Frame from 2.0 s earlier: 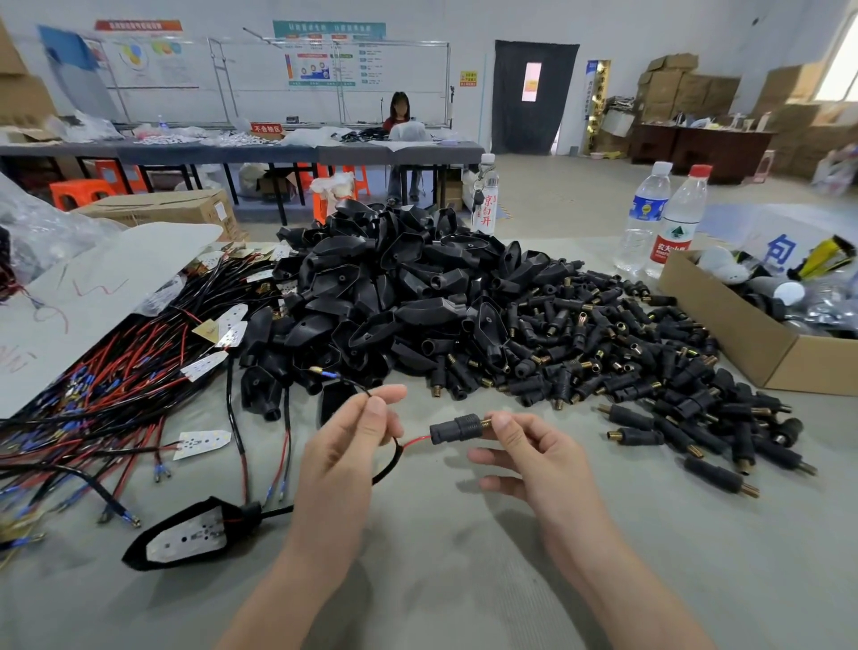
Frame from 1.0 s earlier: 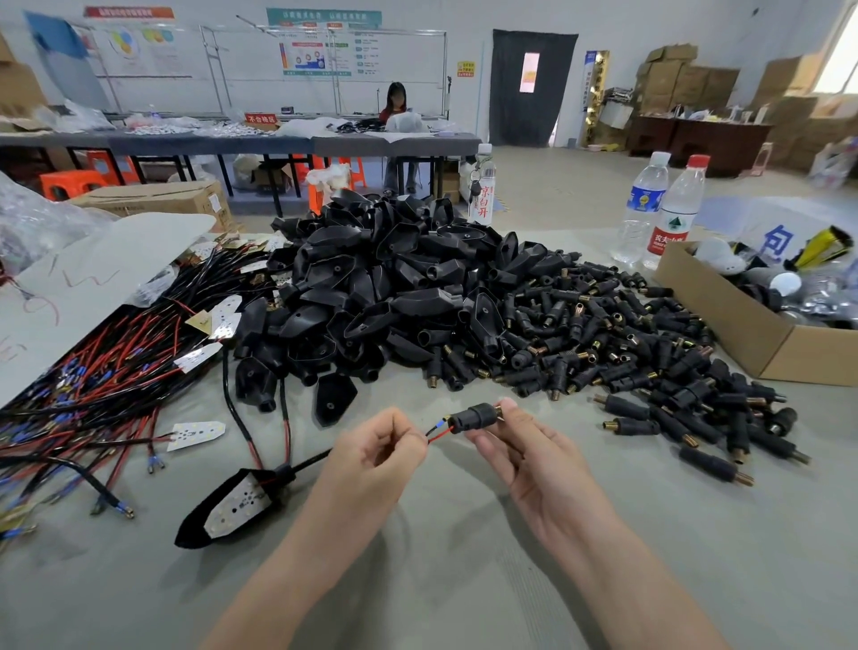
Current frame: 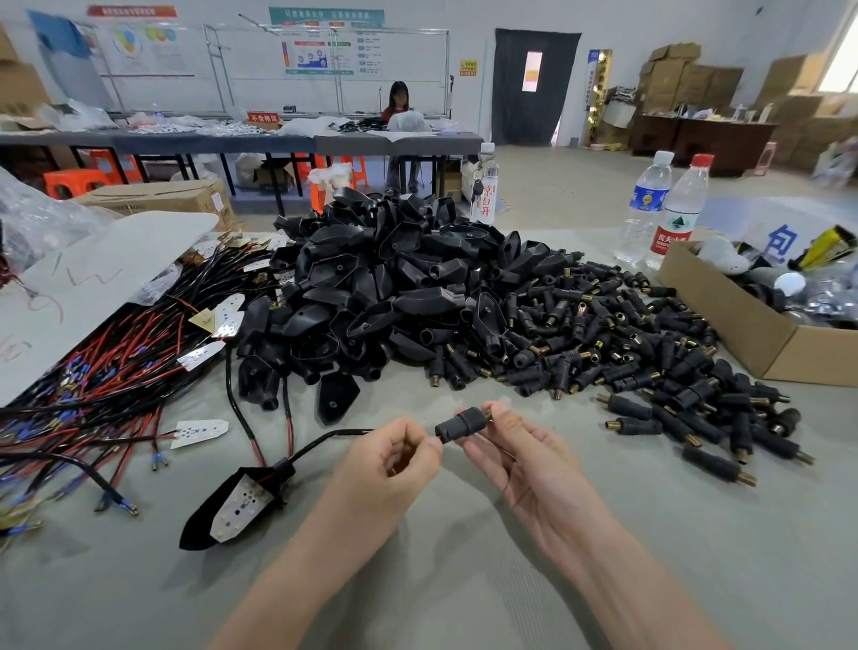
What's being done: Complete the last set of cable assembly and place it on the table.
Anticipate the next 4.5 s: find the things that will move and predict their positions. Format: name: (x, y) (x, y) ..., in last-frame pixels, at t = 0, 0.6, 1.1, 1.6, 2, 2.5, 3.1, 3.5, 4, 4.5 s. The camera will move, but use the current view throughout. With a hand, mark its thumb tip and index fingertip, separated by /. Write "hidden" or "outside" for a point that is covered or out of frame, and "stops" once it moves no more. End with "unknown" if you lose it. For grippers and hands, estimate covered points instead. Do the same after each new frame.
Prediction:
black plastic lamp housing: (237, 508) (234, 495) (234, 492) (235, 492) (235, 491) (236, 488) (227, 496) (227, 495) stops
red and black cable with white LED board: (369, 433) (355, 440) (355, 443) (358, 437) (357, 439) (363, 443) (371, 459) (375, 463) (382, 460) (387, 470)
left hand: (441, 441)/(430, 468) (426, 423)/(420, 437) (431, 420)/(430, 432) (425, 424)/(436, 420) (427, 424)/(424, 413) (424, 430)/(427, 445) (431, 440)/(433, 444) (426, 434)/(425, 441) (430, 440)/(433, 436) (444, 446)/(454, 424)
right hand: (492, 407)/(469, 413) (497, 404)/(466, 410) (492, 408)/(469, 402) (493, 409)/(479, 404) (496, 407)/(480, 398) (491, 409)/(476, 399) (494, 407)/(480, 391) (491, 411)/(479, 396) (492, 411)/(480, 392) (496, 403)/(468, 395)

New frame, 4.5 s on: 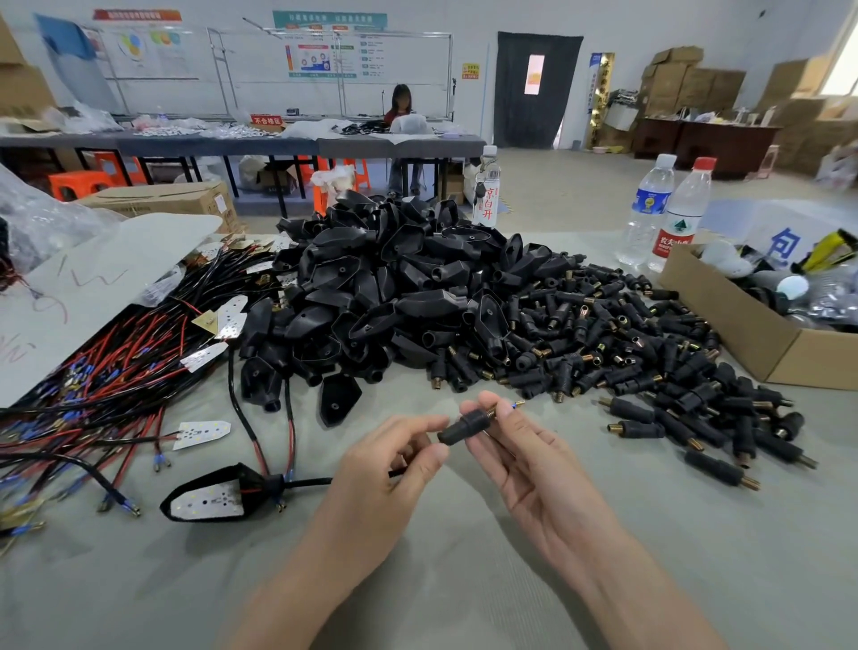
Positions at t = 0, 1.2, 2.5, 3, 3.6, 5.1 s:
black connector stem with brass tip: (465, 428) (482, 416) (479, 429) (479, 427) (476, 425) (449, 448)
black plastic lamp housing: (223, 495) (268, 474) (291, 463) (305, 462) (292, 462) (327, 465)
red and black cable with white LED board: (389, 473) (430, 441) (443, 448) (448, 441) (442, 436) (495, 425)
left hand: (445, 449)/(456, 428) (430, 453)/(433, 445) (434, 456)/(431, 462) (442, 453)/(439, 458) (431, 444)/(425, 453) (439, 453)/(427, 457)
right hand: (499, 406)/(470, 398) (528, 401)/(516, 390) (503, 406)/(480, 403) (503, 405)/(481, 402) (517, 393)/(484, 402) (508, 403)/(491, 416)

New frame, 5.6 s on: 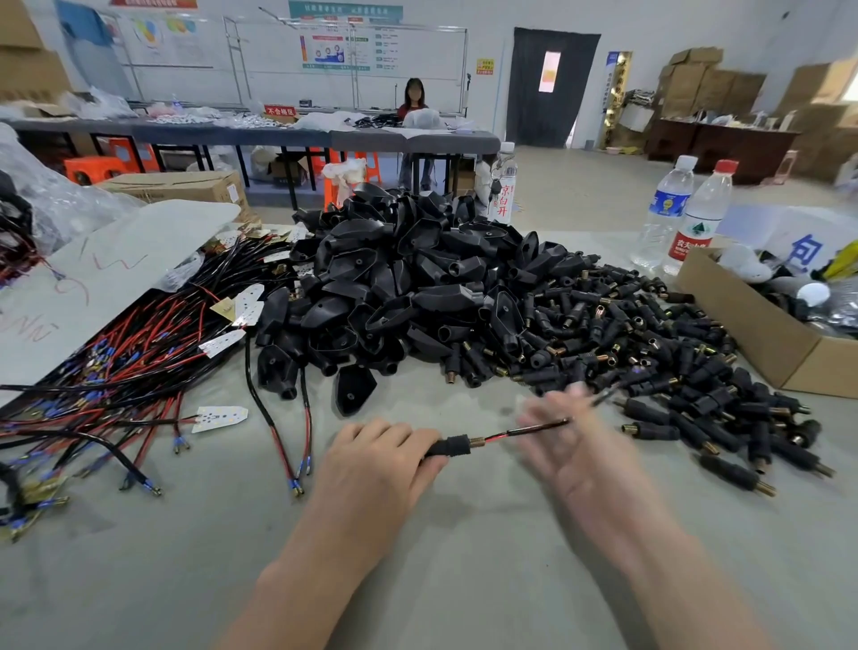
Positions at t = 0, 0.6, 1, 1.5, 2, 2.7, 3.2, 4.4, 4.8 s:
black connector stem with brass tip: (453, 446) (488, 435) (504, 430) (505, 413) (507, 413) (508, 421) (502, 423) (470, 420) (324, 454)
black plastic lamp housing: (382, 453) (427, 457) (436, 453) (435, 437) (437, 436) (435, 445) (434, 442) (405, 401) (249, 429)
red and black cable with white LED board: (520, 432) (546, 413) (561, 413) (562, 404) (561, 400) (569, 405) (574, 409) (561, 430) (436, 474)
left hand: (442, 451)/(434, 447) (407, 441)/(420, 434) (431, 471)/(432, 460) (450, 462)/(445, 438) (453, 462)/(450, 439) (420, 420)/(447, 449) (420, 407)/(456, 434) (407, 405)/(414, 400) (346, 443)/(368, 441)
right hand: (557, 392)/(533, 401) (496, 420)/(490, 415) (493, 432)/(500, 415) (507, 413)/(494, 402) (517, 404)/(496, 397) (519, 431)/(501, 408) (515, 419)/(503, 400) (501, 422)/(483, 418) (364, 462)/(340, 458)

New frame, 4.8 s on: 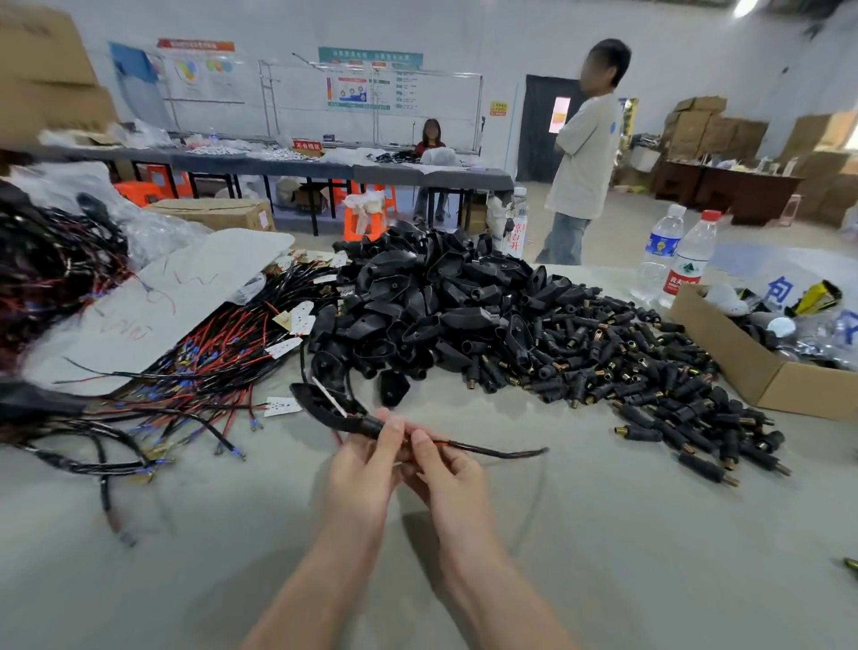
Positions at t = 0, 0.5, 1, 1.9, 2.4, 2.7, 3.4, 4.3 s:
black plastic lamp housing: (326, 406) outside hidden hidden hidden hidden hidden hidden
red and black cable with white LED board: (464, 448) (120, 386) hidden hidden hidden hidden hidden hidden
red and black cable with white LED board: (350, 397) (350, 397) (350, 397) (450, 401) (464, 450) (402, 429) (422, 432) (408, 414)
black plastic lamp housing: (393, 386) (393, 386) (393, 386) (393, 386) (393, 386) (411, 392) (481, 411) (500, 401)
black plastic lamp housing: hidden hidden (316, 371) (395, 391) (344, 402) stops
left hand: (396, 421)/(410, 423) (30, 319)/(45, 342) (237, 403)/(242, 386) (457, 413)/(452, 441) (477, 476)/(493, 469) (416, 410)/(433, 414) (435, 431)/(444, 417) (435, 406)/(446, 378)
right hand: (410, 435)/(392, 431) (176, 432)/(171, 413) (405, 419)/(384, 398) (554, 410)/(556, 380) (541, 413)/(528, 384) (516, 409)/(504, 384) (505, 417)/(495, 403) (525, 412)/(527, 392)

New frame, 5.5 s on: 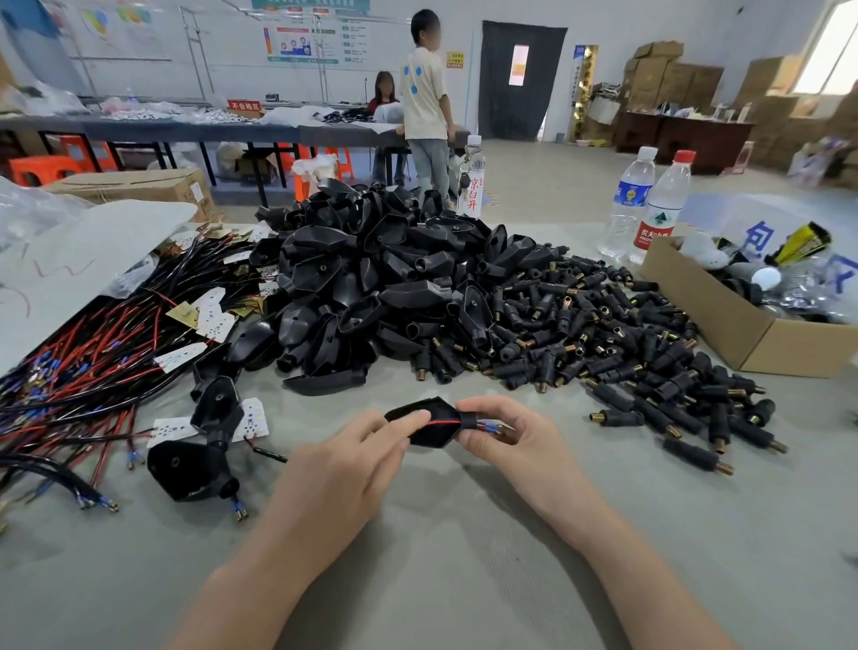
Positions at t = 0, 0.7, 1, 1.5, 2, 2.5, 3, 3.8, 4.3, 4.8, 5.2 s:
red and black cable with white LED board: (342, 449) (342, 451) (448, 418) (481, 420) (473, 422) (489, 441) (519, 458) (536, 461) (541, 458) (544, 462) (490, 454)
black plastic lamp housing: (429, 422) (393, 453) (375, 443) (383, 432) (375, 429) (384, 452) (392, 455) (390, 456) (395, 457) (394, 452) (366, 438)
left hand: (404, 444)/(425, 414) (413, 474)/(407, 412) (391, 462)/(382, 409) (384, 448)/(373, 396) (314, 425)/(333, 409) (331, 421)/(349, 413) (363, 445)/(373, 442) (378, 455)/(395, 450) (393, 478)/(390, 460) (385, 470)/(384, 461) (336, 486)/(344, 459)
right hand: (460, 436)/(455, 410) (477, 428)/(458, 419) (535, 401)/(516, 389) (589, 405)/(565, 394) (426, 433)/(428, 404) (428, 443)/(424, 421) (432, 446)/(424, 433) (431, 451)/(424, 439) (433, 455)/(427, 443) (428, 458)/(433, 453) (442, 442)/(433, 438)

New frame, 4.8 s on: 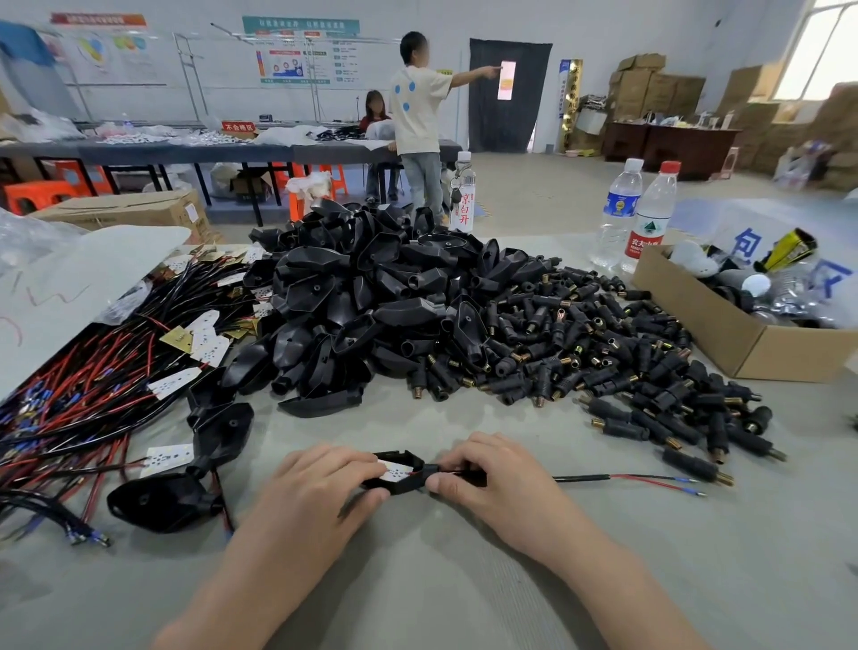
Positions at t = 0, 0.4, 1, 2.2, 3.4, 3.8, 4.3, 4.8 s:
red and black cable with white LED board: (543, 478) (489, 471) (415, 441) (319, 496) (323, 500) (326, 501) (325, 500) (331, 496)
black plastic lamp housing: (391, 473) (363, 459) (283, 447) (200, 475) (214, 474) stops
black connector stem with brass tip: hidden hidden hidden (504, 386) (509, 413) (500, 409) (477, 430) (459, 452)
left hand: (382, 493)/(382, 483) (333, 509)/(340, 482) (253, 498)/(249, 471) (403, 454)/(426, 436) (432, 479)/(416, 485) (440, 494)/(421, 497) (427, 465)/(419, 469) (444, 485)/(437, 454)
right hand: (425, 478)/(431, 472) (440, 461)/(431, 456) (498, 446)/(487, 439) (521, 397)/(517, 381) (498, 411)/(491, 401) (488, 415)/(473, 395) (459, 440)/(444, 422) (467, 416)/(424, 438)

